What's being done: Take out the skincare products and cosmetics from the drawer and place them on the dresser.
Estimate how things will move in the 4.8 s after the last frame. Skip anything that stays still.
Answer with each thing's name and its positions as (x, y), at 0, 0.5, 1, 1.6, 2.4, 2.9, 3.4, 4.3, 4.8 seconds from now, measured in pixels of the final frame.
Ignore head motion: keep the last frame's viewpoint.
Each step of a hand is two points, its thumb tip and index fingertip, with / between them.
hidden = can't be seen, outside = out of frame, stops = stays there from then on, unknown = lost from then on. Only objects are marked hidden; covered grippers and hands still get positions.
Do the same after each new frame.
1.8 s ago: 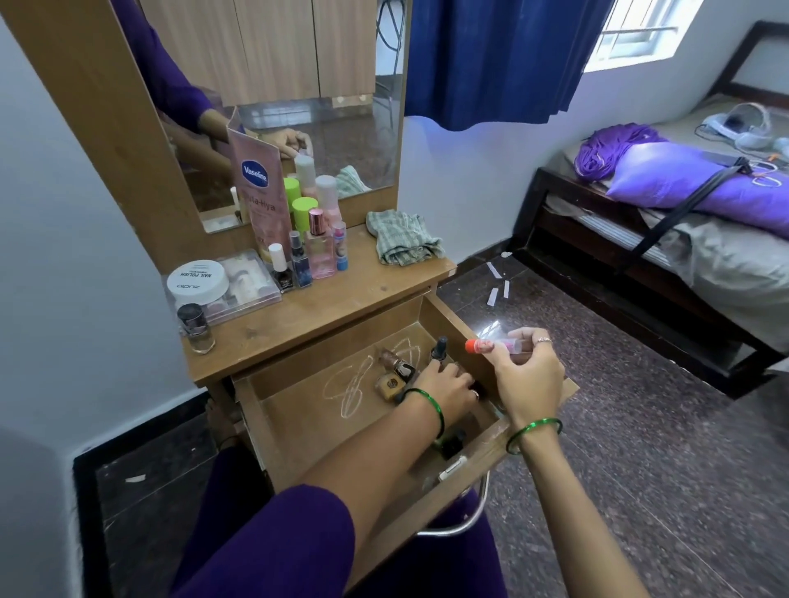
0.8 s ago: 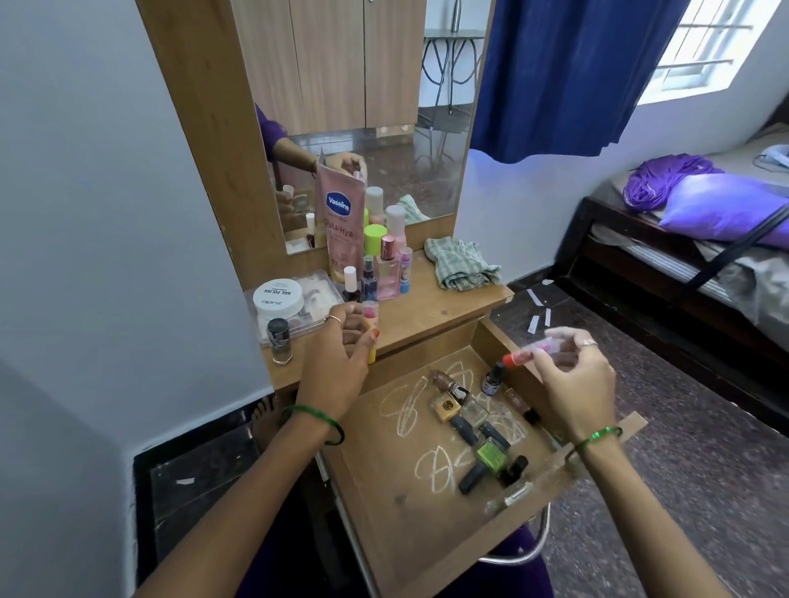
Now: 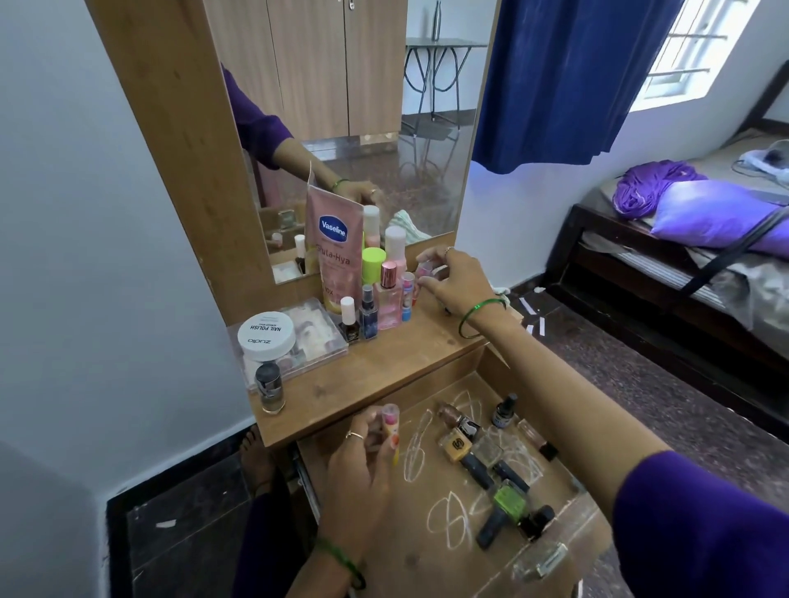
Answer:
yellow lip balm with pink cap: (391, 429) (389, 429) (392, 432) (391, 429) (441, 314) (426, 297) (420, 293) stops
left hand: (393, 431)/(389, 406) (391, 435)/(384, 406) (393, 439)/(391, 412) (391, 435)/(397, 411) (406, 439)/(386, 401) (404, 439)/(392, 407) (405, 439)/(393, 408) (415, 459)/(410, 433) (410, 458)/(408, 431)
right hand: (424, 279)/(420, 263) (420, 290)/(415, 273) (425, 293)/(414, 278) (439, 340)/(437, 335) (441, 302)/(448, 303) (425, 303)/(432, 296) (428, 311)/(424, 297) (491, 453)/(496, 442) (446, 453)/(441, 440)

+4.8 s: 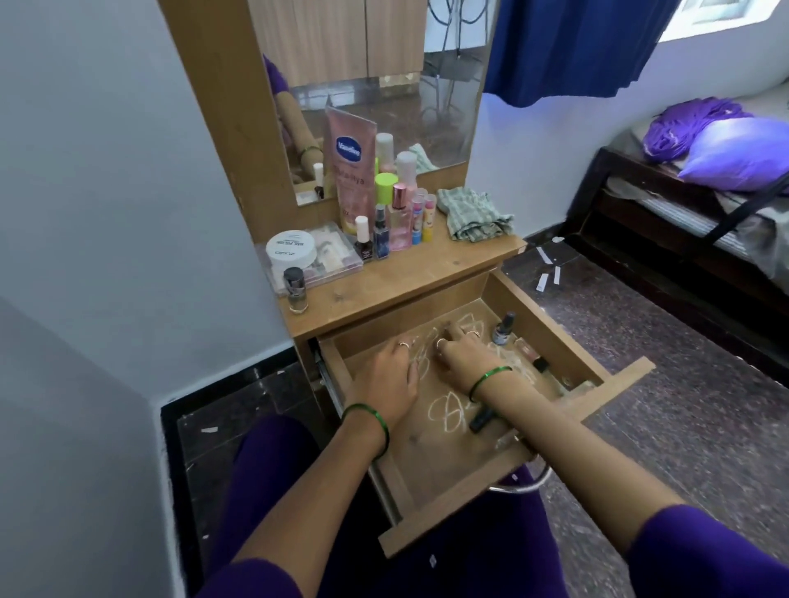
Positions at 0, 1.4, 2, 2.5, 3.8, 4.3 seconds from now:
mustard yellow nail polish: hidden (501, 282) (535, 315) (493, 268) (374, 259) (372, 261)
clear square nail polish with dark cap: (487, 363) (487, 363) (503, 371) (404, 339) (346, 267) (346, 267)
left hand: (414, 356)/(414, 337) (422, 363)/(427, 342) (483, 365)/(494, 351) (406, 331)/(412, 317) (356, 275)/(335, 236) (357, 280)/(328, 228)
right hand: (447, 360)/(444, 351) (492, 282)/(493, 288) (521, 317)/(519, 318) (479, 272)/(481, 273) (390, 273)/(384, 252) (526, 322)/(516, 314)

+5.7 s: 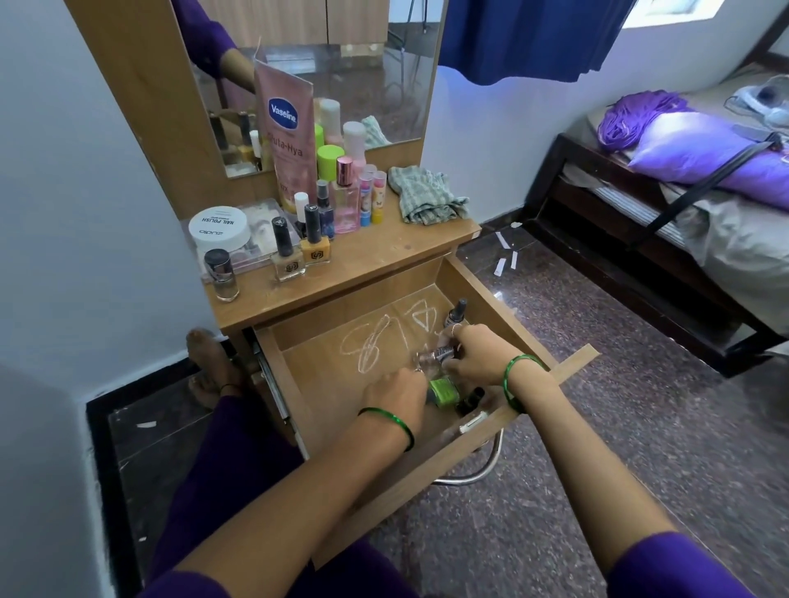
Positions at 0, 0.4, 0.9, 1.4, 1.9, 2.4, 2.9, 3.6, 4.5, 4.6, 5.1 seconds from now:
lime green nail polish: (441, 392) (391, 348) (353, 236) (349, 237) (345, 238) stops
shimmery brown nail polish: (439, 356) (442, 338) (383, 235) (363, 226) stops
dark maroon nail polish: (470, 402) (470, 402) (470, 402) (470, 402) (470, 402) (470, 402) (474, 396) (273, 264) hidden hidden hidden
peach lip gloss with black cap: (481, 342) (481, 342) (481, 342) (481, 342) (481, 342) hidden hidden (397, 297) (316, 261) stops
left hand: (410, 392)/(412, 389) (395, 329)/(388, 329) (358, 223)/(343, 223) (346, 210)/(335, 209) (355, 216)/(348, 202) (452, 411)/(466, 379) (464, 394)/(469, 397) (272, 253)/(284, 235) (246, 252)/(253, 236) (248, 249)/(252, 233) (253, 252)/(256, 230)
right hand: (448, 362)/(445, 352) (440, 348)/(448, 337) (384, 246)/(388, 235) (369, 241)/(367, 219) (472, 276)/(462, 263) (489, 335)/(484, 337) (486, 351)/(481, 326) (398, 296)/(403, 285) (314, 255)/(312, 239) (315, 255)/(314, 238) (319, 266)/(316, 235)

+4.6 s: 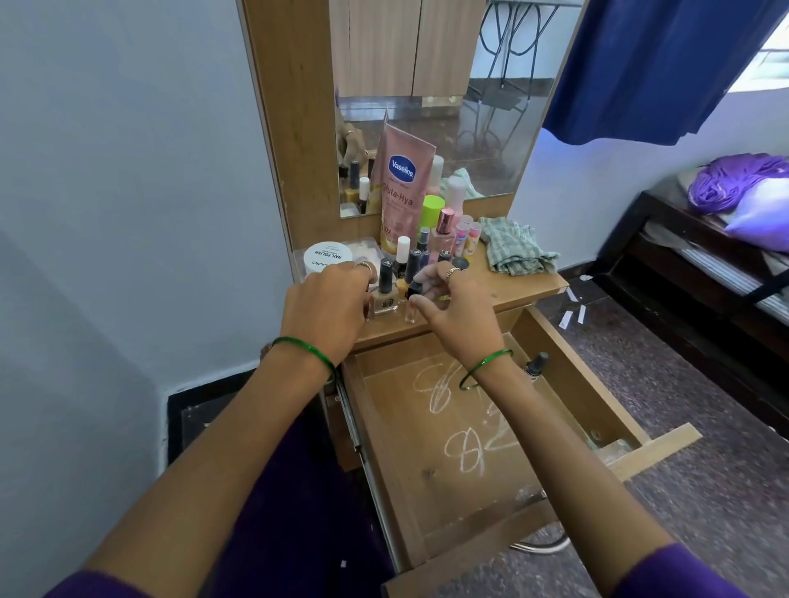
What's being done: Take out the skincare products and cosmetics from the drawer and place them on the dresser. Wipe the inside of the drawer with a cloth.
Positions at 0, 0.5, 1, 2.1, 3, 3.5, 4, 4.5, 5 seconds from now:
pale blue bottle with black cap: (535, 366) (535, 366) (535, 366) (524, 341) (474, 255) (469, 261) stops
green checked cloth: (515, 247) (515, 247) (515, 247) (515, 247) (515, 247) (502, 240) (532, 251) (541, 377) (499, 355)
left hand: (359, 285)/(362, 271) (363, 288)/(367, 269) (380, 313)/(377, 308) (426, 422)/(435, 413) (414, 424)/(430, 427) (415, 438)/(431, 439) (409, 426)/(423, 395) (397, 406)/(384, 365) (381, 380)/(342, 361)
right hand: (413, 296)/(415, 281) (414, 306)/(417, 278) (417, 314)/(417, 279) (531, 345)/(524, 338) (485, 261)/(469, 255) (508, 243)/(516, 226) (552, 262)/(547, 251) (565, 388)/(555, 377) (476, 380)/(503, 345)

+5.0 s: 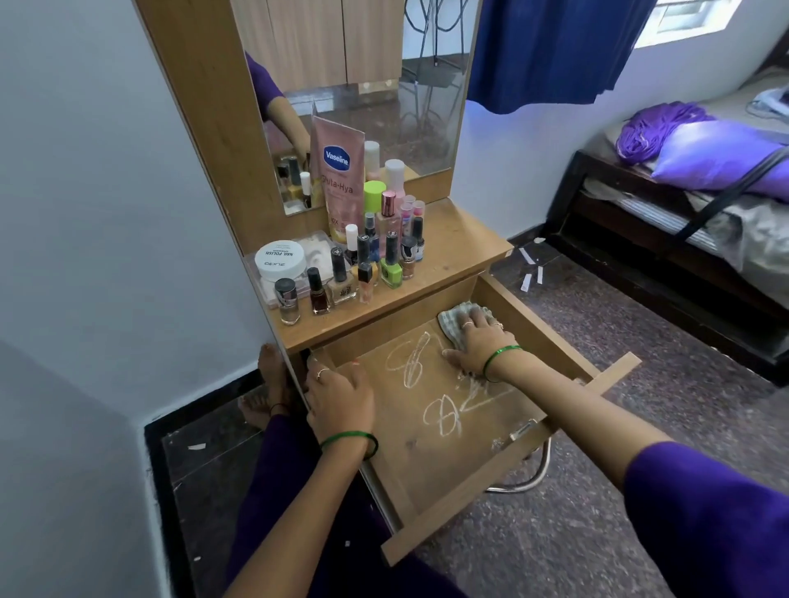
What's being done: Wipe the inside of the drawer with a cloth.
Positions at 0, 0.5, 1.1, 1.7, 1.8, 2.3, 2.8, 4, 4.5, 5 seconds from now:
green checked cloth: (461, 323) (466, 324) (394, 361) (390, 369) (395, 374) (403, 437) (497, 368) (452, 437) (506, 397) (468, 370)
left hand: (352, 366)/(311, 355) (345, 379)/(309, 354) (339, 361)/(317, 352) (341, 356)/(325, 351) (339, 358)/(324, 354) (336, 364)/(318, 353) (337, 368)/(314, 355) (348, 379)/(311, 356) stops
right hand: (443, 350)/(464, 314) (457, 339)/(457, 307) (380, 385)/(370, 346) (367, 411)/(347, 370) (374, 415)/(353, 378) (416, 451)/(405, 436) (507, 396)/(481, 352) (434, 412)/(438, 408) (498, 380)/(498, 377) (480, 366)/(476, 348)

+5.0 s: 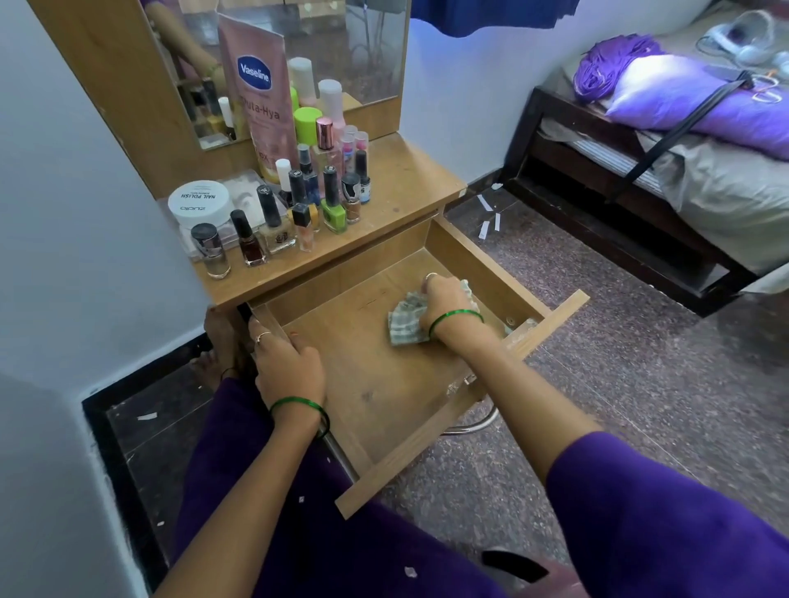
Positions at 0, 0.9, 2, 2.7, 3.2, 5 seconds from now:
green checked cloth: (419, 316) (465, 317) (426, 267) (419, 255) (431, 300) hidden
right hand: (434, 312)/(430, 294) (454, 317)/(466, 288) (443, 291)/(446, 256) (437, 280)/(430, 239) (425, 290)/(423, 280) unknown

